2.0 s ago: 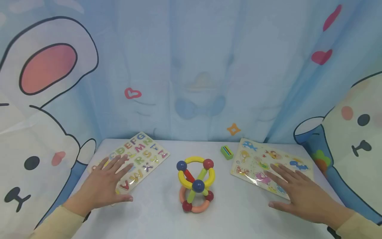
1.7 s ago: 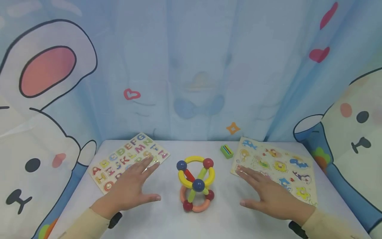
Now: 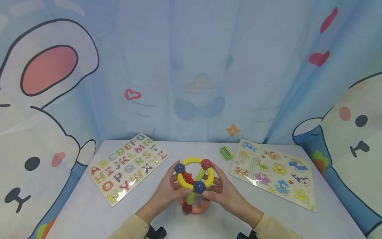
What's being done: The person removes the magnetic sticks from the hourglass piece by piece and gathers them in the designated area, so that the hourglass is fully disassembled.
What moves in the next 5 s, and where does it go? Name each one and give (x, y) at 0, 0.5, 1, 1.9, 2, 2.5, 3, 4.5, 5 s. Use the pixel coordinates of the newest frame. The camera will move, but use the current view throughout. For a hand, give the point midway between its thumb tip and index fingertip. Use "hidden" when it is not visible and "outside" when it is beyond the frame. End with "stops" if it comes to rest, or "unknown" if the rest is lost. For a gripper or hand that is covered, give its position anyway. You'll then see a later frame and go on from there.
yellow curved magnetic stick: (184, 183) (186, 185) (189, 189) (188, 190) (188, 190) (190, 191) (192, 191) (193, 192) (194, 193)
blue magnetic ball: (180, 169) (178, 172) (178, 177) stops
left hand: (197, 171) (196, 172) (196, 176) (201, 183) (202, 184) (205, 189) (211, 189) stops
right hand: (215, 173) (216, 172) (216, 171) (217, 180) (215, 183) (213, 185) stops

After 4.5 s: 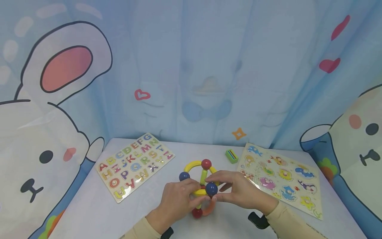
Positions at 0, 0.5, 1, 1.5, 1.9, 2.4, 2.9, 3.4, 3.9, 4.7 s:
yellow curved magnetic stick: (199, 193) (199, 194) (198, 196) (194, 208) (171, 214) (155, 212) (151, 206) stops
left hand: (216, 191) (216, 190) (216, 193) (213, 205) (192, 209) (176, 203) (169, 203) (181, 185) (205, 172) (203, 173)
right hand: (218, 187) (218, 187) (218, 188) (218, 188) (218, 187) (219, 187) (219, 187) (218, 186) (222, 178) (222, 178)

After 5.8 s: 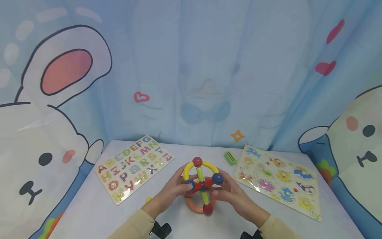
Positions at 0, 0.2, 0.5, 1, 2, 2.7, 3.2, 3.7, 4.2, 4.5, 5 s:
blue magnetic ball: (190, 185) (193, 187) (196, 188) (197, 189) (208, 190) stops
yellow curved magnetic stick: (187, 170) (187, 173) (187, 175) (187, 177) (192, 185) (194, 188) stops
left hand: (202, 171) (203, 173) (201, 172) (204, 174) (203, 175) (210, 179) (209, 187) stops
right hand: (222, 176) (222, 175) (221, 174) (224, 178) (221, 171) (222, 181) (216, 185) stops

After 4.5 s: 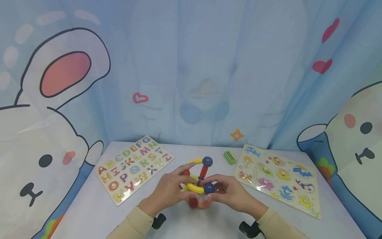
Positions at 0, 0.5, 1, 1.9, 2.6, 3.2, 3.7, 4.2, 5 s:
blue magnetic ball: (209, 189) (209, 188) (209, 187) (210, 187) (210, 187) (210, 187) (210, 186) (213, 183) (220, 182)
right hand: (215, 186) (214, 186) (214, 186) (215, 185) (216, 183) (216, 183) (216, 183) (218, 180) (224, 181)

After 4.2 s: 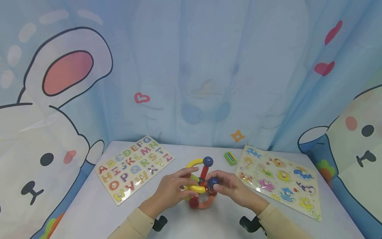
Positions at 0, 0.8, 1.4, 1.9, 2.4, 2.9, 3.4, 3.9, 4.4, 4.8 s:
blue magnetic ball: (214, 184) (221, 183) (234, 192) (239, 195) stops
right hand: (218, 180) (224, 182) (239, 189) (245, 193) (246, 192) (246, 193) (248, 192) (226, 161) (213, 158) (214, 159)

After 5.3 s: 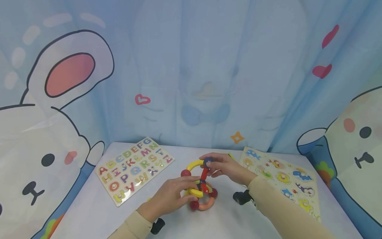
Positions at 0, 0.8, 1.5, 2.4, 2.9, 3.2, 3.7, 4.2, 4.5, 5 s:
yellow curved magnetic stick: (195, 193) (182, 203) (159, 214) (153, 215) stops
left hand: (209, 193) (195, 202) (174, 211) (183, 189) (202, 173) (202, 173) (201, 174) (201, 176) (204, 177) (205, 180)
right hand: (213, 160) (213, 160) (213, 160) (213, 160) (213, 160) (219, 163) (220, 172) (220, 170) (219, 170) (215, 170)

